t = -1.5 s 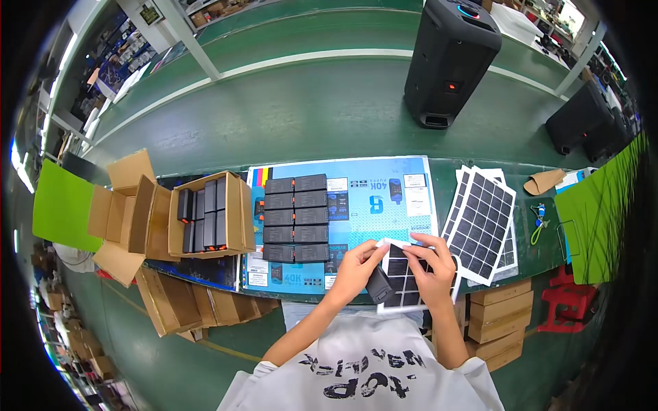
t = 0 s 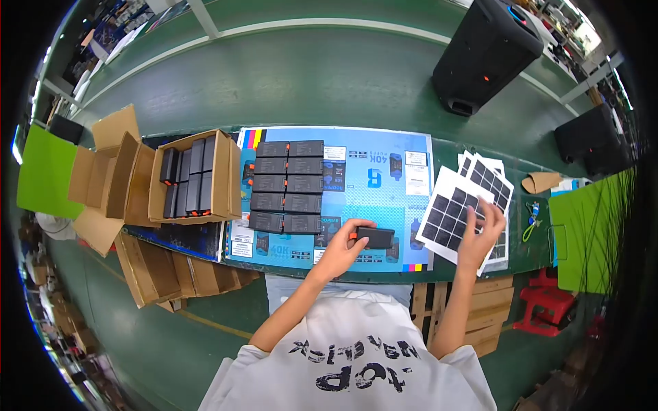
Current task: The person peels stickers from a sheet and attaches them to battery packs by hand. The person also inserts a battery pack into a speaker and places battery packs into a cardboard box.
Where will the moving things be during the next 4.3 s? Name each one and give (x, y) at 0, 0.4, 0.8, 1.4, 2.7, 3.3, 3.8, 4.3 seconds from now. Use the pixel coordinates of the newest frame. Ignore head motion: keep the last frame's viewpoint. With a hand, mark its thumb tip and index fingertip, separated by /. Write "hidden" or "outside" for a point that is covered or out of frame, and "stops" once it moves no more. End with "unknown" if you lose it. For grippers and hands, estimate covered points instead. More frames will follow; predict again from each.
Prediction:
right hand: (472, 209)/(480, 200) (388, 240)/(397, 220) (384, 237)/(394, 224) (384, 237)/(394, 225) (383, 236)/(394, 227) stops

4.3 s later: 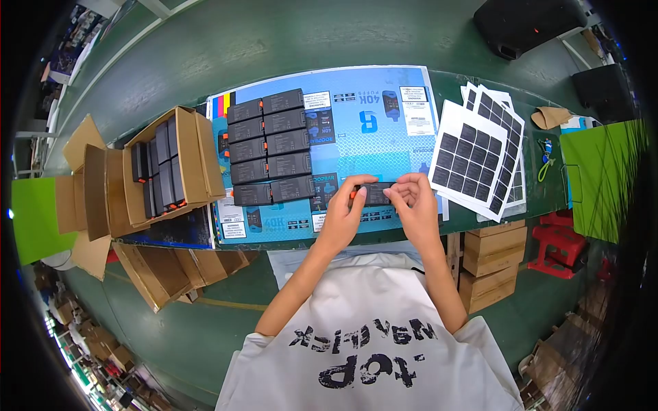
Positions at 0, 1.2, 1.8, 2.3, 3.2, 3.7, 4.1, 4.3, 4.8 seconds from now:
black battery pack: (375, 194) (322, 97) stops
black battery pack: (168, 185) (168, 185) (168, 185) (316, 232) (373, 218) (368, 221) (358, 211) stops
white sheet of black stickers: (468, 158) (468, 158) (468, 158) (468, 158) (455, 157) (450, 162) (458, 160) stops
black label sticker: (468, 134) (468, 134) (468, 134) (468, 134) (468, 134) (477, 154) (394, 190) (365, 209) (351, 213)
left hand: (366, 191)/(373, 181) (171, 183)/(157, 183) (156, 183)/(144, 178) (302, 220)/(321, 224) (360, 211)/(374, 212) (357, 218)/(365, 212) (343, 216)/(349, 200) stops
right hand: (387, 191)/(399, 181) (323, 95)/(341, 89) (478, 141)/(488, 123) (469, 143)/(482, 121) (472, 141)/(475, 133) (472, 147)/(474, 140) (409, 185)/(410, 180) (374, 206)/(376, 193) (363, 211)/(374, 200)

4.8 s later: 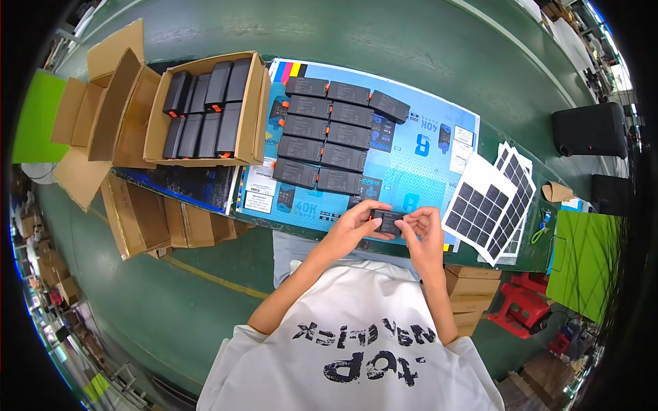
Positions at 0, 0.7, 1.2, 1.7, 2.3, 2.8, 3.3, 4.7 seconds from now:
black battery pack: (386, 221) (387, 222) (387, 222) (388, 222) (393, 225) (399, 180) (388, 130) (392, 130)
left hand: (380, 221)/(389, 208) (380, 219)/(389, 209) (381, 220)/(390, 211) (382, 219)/(392, 209) (390, 231)/(395, 217) (357, 170)/(360, 158) (321, 92)/(317, 78) (213, 112)/(200, 85)
right hand: (400, 223)/(413, 216) (398, 223)/(413, 217) (399, 223)/(415, 216) (401, 224)/(416, 216) (397, 231)/(413, 222) (408, 184)/(414, 179) (399, 134)/(408, 137) (492, 200)/(509, 186)

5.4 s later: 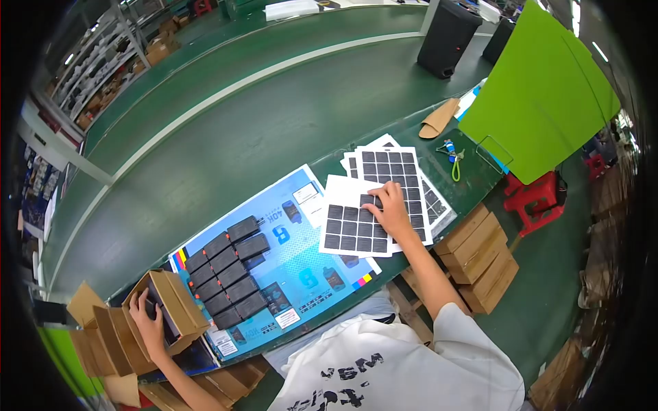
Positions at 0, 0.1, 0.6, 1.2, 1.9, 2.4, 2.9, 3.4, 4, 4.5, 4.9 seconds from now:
black battery pack: (152, 306) (150, 307) (134, 335) (286, 330) (271, 322) (282, 346) (280, 347) (279, 343) (290, 287) (302, 291) (297, 291)
white sheet of black stickers: (356, 217) (356, 216) (352, 218) (349, 289) (322, 304) (328, 320) (328, 328) (327, 314) (369, 216) (360, 218) (360, 218)
black label sticker: (367, 200) (367, 200) (367, 200) (354, 274) (314, 297) (312, 314) (313, 319) (306, 249) (306, 275) (307, 292) (306, 290)
left hand: (156, 308)/(145, 292) (149, 304)/(143, 297) (127, 335)/(124, 326) (304, 315)/(293, 291) (284, 304)/(277, 280) (299, 326)/(291, 304) (303, 330)/(301, 318) (302, 330)/(307, 322) (292, 293)/(285, 278) (289, 292)/(294, 283) (289, 290)/(295, 282)
right hand: (367, 207)/(372, 194) (365, 208)/(371, 195) (363, 207)/(370, 184) (355, 248)/(349, 239) (318, 289)/(310, 257) (324, 311)/(318, 282) (314, 316)/(311, 309) (323, 318)/(307, 259) (385, 199)/(394, 167) (307, 289)/(308, 275) (306, 284)/(314, 272)

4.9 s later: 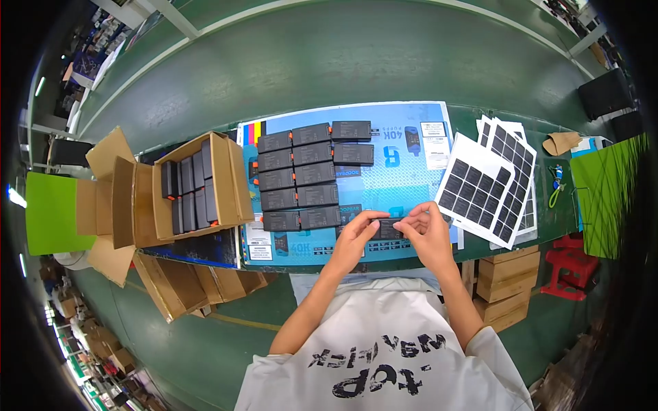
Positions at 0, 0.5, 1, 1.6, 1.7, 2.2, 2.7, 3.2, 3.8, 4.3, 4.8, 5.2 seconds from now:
black battery pack: (387, 228) (388, 227) (388, 227) (389, 227) (391, 226) (374, 186) (355, 169) stops
white sheet of black stickers: (474, 186) (474, 186) (474, 186) (474, 186) (474, 186) (474, 186) (474, 186) (472, 184) (432, 254) (421, 246) (466, 190) (466, 190)
black label sticker: (504, 176) (504, 176) (504, 176) (504, 176) (504, 176) (504, 176) (504, 176) (504, 176) (469, 225) hidden hidden hidden
left hand: (378, 222)/(387, 216) (378, 222)/(388, 217) (379, 222)/(388, 217) (384, 227)/(388, 217) (388, 231)/(390, 216) (328, 212)/(324, 199) (347, 230)/(350, 229) (414, 237)/(417, 232) (426, 224)/(421, 212) (398, 217)/(393, 221) (353, 216)/(359, 214) (308, 216)/(315, 212)
right hand: (399, 225)/(413, 216) (399, 222)/(415, 217) (399, 221)/(415, 218) (396, 224)/(412, 223) (399, 226)/(416, 225) (384, 185)/(392, 182) (387, 169)/(402, 167) (498, 182)/(508, 163) (468, 235)/(467, 219) (454, 228)/(474, 178) (499, 177)/(519, 154) (498, 180)/(516, 157)

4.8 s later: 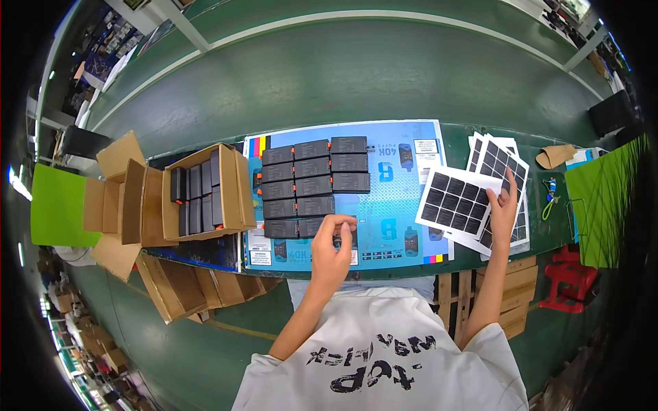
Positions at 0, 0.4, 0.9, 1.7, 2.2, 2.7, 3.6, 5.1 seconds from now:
black battery pack: (217, 208) (217, 208) (217, 208) (191, 218) (372, 253) stops
black label sticker: hidden hidden hidden (492, 195) (410, 227) (376, 254) stops
left hand: (346, 225)/(352, 223) (305, 223)/(311, 220) (209, 180)/(202, 176) (172, 201)/(186, 188) (361, 242)/(370, 245) (361, 243)/(375, 246) (361, 244)/(375, 247) (371, 255)/(376, 247)
right hand: (489, 190)/(508, 168) (488, 193)/(506, 171) (492, 195)/(509, 168) (499, 202)/(504, 194) (417, 232)/(422, 218) (383, 254)/(396, 241) (383, 254)/(402, 245) (385, 254)/(403, 245)

